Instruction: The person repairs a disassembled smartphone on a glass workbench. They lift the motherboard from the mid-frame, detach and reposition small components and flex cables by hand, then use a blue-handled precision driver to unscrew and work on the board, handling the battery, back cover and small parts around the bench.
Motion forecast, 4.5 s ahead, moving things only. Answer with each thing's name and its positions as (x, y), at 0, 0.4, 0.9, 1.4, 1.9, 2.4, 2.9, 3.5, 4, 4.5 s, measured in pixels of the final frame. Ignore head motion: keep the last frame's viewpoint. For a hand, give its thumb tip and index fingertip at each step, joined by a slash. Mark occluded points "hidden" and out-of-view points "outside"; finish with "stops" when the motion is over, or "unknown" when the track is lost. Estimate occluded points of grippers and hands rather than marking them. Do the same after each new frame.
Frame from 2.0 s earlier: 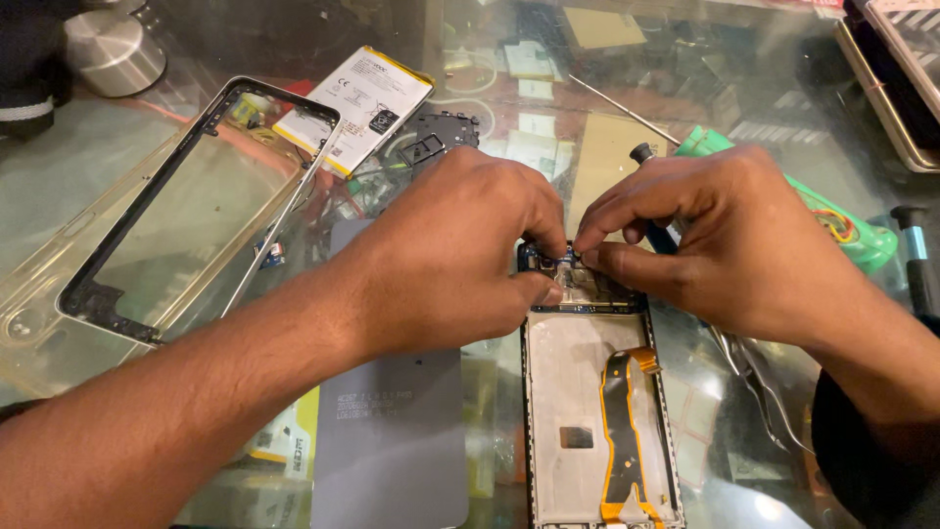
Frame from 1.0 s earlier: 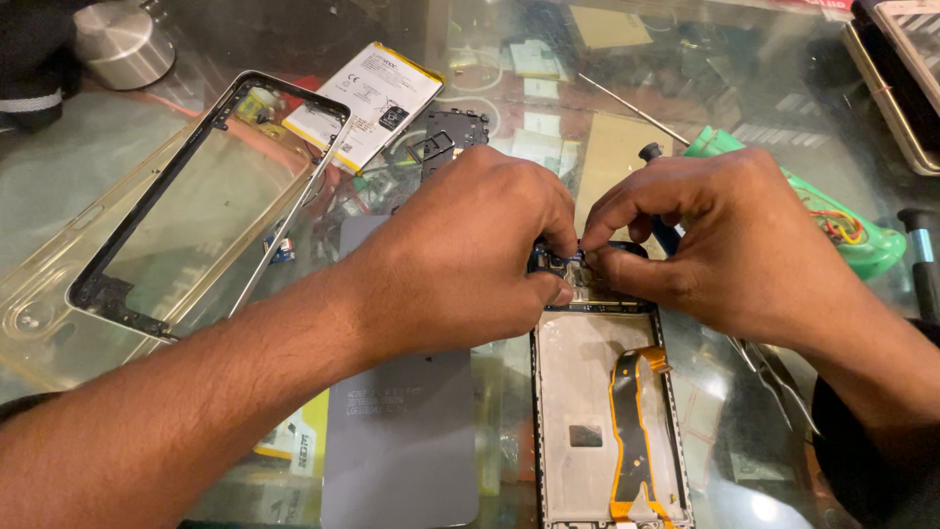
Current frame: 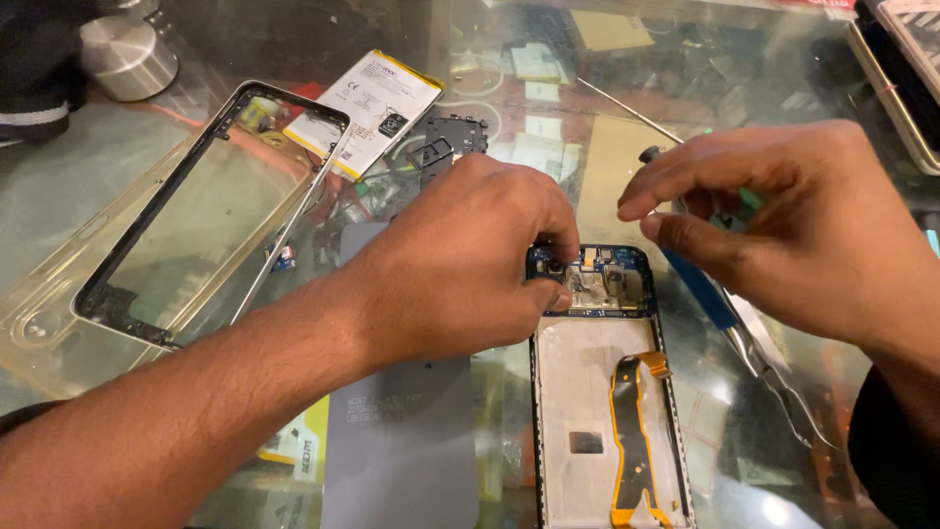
left hand: (554, 299)/(553, 267) (555, 299)/(555, 266) (556, 299)/(558, 262) (541, 299)/(583, 258) (545, 289)/(576, 258) (508, 164)/(508, 156) (360, 13)/(404, 23) (382, 112)/(409, 102) (417, 156)/(404, 144) (399, 145)/(403, 144)
right hand: (652, 230)/(629, 208) (639, 269)/(604, 253) (650, 260)/(608, 241) (692, 168)/(661, 148) (697, 157)/(672, 139) (718, 142)/(702, 127) (718, 133)/(702, 122) (704, 149)/(689, 139) (698, 149)/(686, 142) (697, 149)/(683, 145)

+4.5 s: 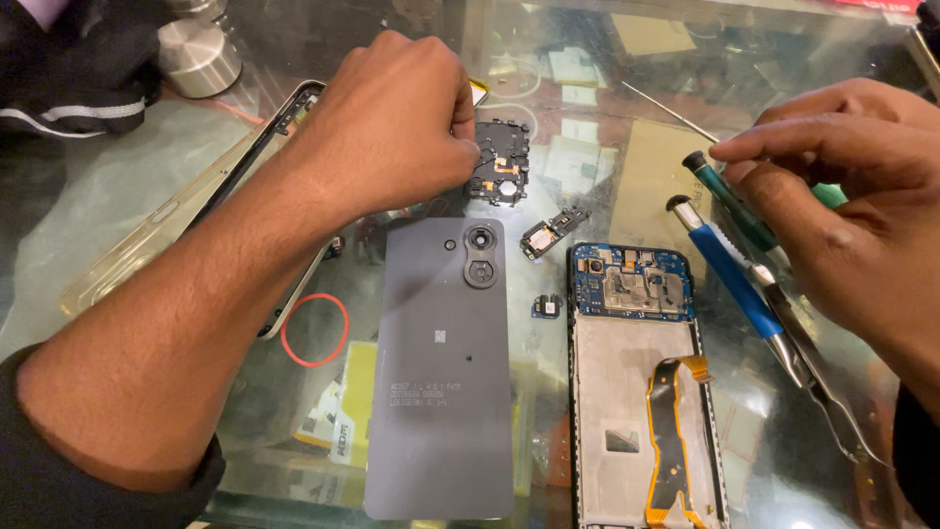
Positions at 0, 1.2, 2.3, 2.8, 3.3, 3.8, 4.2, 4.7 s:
open phone chassis with motherboard: (643, 395) (644, 396) (628, 322) (628, 319) stops
small black module with white label: (546, 306) (546, 306) (548, 302) (621, 313) (720, 327) (841, 397) (705, 454) (694, 451)
left hand: (441, 145)/(445, 144) (483, 148)/(452, 134) (543, 323)/(536, 282) (574, 272)/(564, 261) (695, 341)/(705, 275) (680, 381)/(681, 363) (615, 428)/(650, 420) (610, 428)/(643, 425)
right hand: (744, 155)/(730, 150) (665, 314)/(643, 248) (636, 266)/(629, 217) (644, 236)/(640, 201) (759, 349)/(756, 283) (825, 417)/(869, 388) (728, 462)/(749, 447) (712, 482)/(723, 459)

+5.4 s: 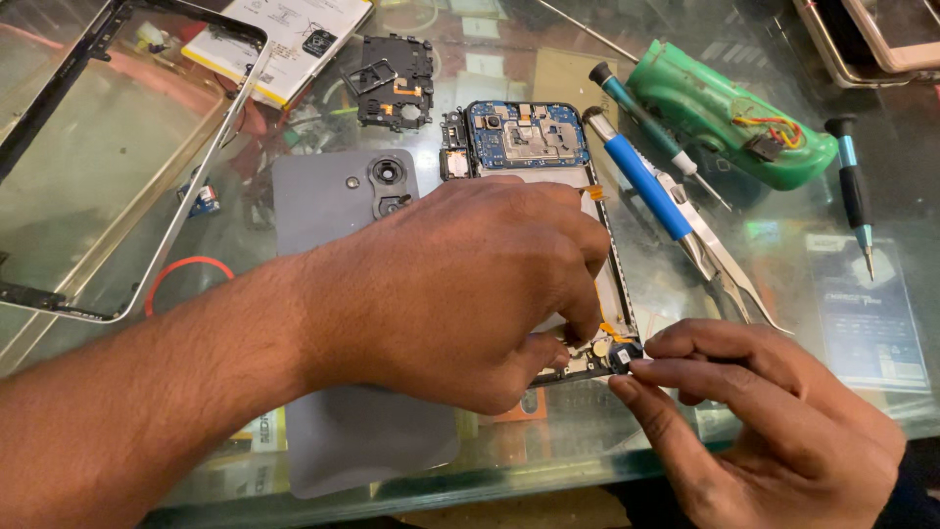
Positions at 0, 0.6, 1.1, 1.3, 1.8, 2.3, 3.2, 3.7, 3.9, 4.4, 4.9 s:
left hand: (540, 366)/(565, 355) (545, 371)/(572, 352) (540, 369)/(571, 351) (542, 366)/(573, 352) (540, 367)/(577, 350) (543, 370)/(575, 347) (541, 371)/(569, 348) (542, 372)/(570, 349) (538, 371)/(566, 348) (527, 368)/(610, 352) (539, 402)/(585, 371)
right hand: (629, 383)/(645, 354) (623, 381)/(640, 337) (645, 389)/(652, 351) (638, 396)/(647, 347) (641, 391)/(636, 340) (648, 376)/(636, 341) (669, 401)/(671, 372) (626, 388)/(633, 358) (654, 408)/(657, 377) (758, 415)/(754, 392) (750, 415)/(740, 392)

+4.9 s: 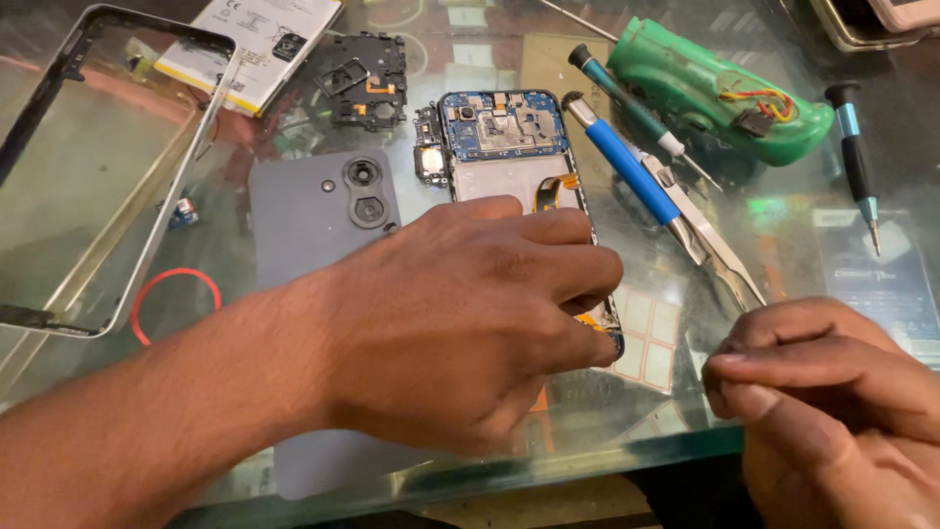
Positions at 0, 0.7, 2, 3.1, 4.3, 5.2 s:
small blue circuit board with antenna wire: (181, 213) (181, 213) (181, 213) (174, 201) (439, 204) (540, 164)
black and silver phone frame: (91, 169) (91, 169) (130, 164) (45, 179) outside outside
left hand: (527, 396)/(572, 364) (335, 117)/(357, 100) outside (206, 164)/(180, 108) (470, 138)/(460, 134) (533, 195)/(532, 166)
right hand: (753, 401)/(742, 377) (585, 112)/(574, 94) (601, 111)/(584, 96) (606, 112)/(590, 98) (598, 117)/(577, 54) (578, 172)/(604, 65)

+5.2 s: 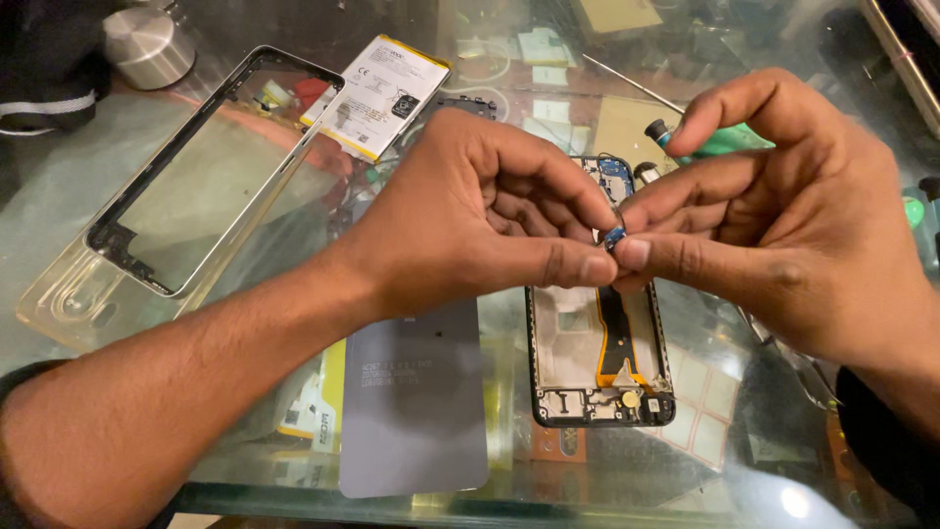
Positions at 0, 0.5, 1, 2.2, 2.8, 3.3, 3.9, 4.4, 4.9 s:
small blue circuit board with antenna wire: (614, 237) (624, 229) (639, 252) (627, 260) (607, 252) stops
blue-handled brush: (648, 176) (648, 176) (648, 176) (648, 176) (699, 240) (814, 157) (806, 236) (832, 212) (818, 208)
left hand: (603, 260)/(604, 233) (596, 249)/(605, 213) (609, 286)/(606, 249) (594, 274)/(589, 260) (592, 266)/(602, 230) (585, 269)/(600, 216) (594, 267)/(588, 207) (587, 266)/(587, 210) (580, 259)/(586, 209)
right hand: (647, 241)/(683, 149) (657, 227)/(727, 144) (678, 225)/(757, 158) (678, 243)/(727, 179) (691, 246)/(720, 196) (809, 156)/(773, 133) (838, 241)/(804, 222) (879, 185)/(828, 106) (815, 221)/(752, 223)

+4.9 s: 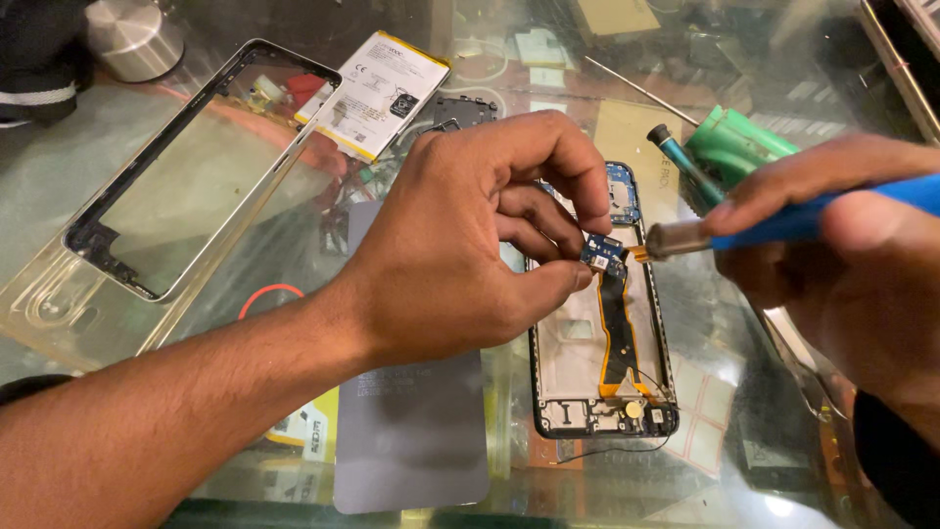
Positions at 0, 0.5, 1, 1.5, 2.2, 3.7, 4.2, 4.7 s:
blue-handled brush: (822, 217) (800, 281) (808, 275) (809, 288) (812, 300) (801, 300) (807, 306) (806, 286)
left hand: (583, 266)/(590, 214) (581, 273)/(596, 220) (583, 278)/(598, 221) (588, 275)/(594, 219) (585, 270)/(588, 219) (583, 261)/(598, 228) (594, 271)/(608, 239) (590, 267)/(604, 234)
right hand: (819, 231)/(754, 231) (735, 286)/(752, 249) (732, 297)/(748, 255) (736, 304)/(753, 259) (748, 318)/(766, 265) (741, 305)/(756, 249) (738, 327)/(748, 269) (755, 302)/(774, 249)

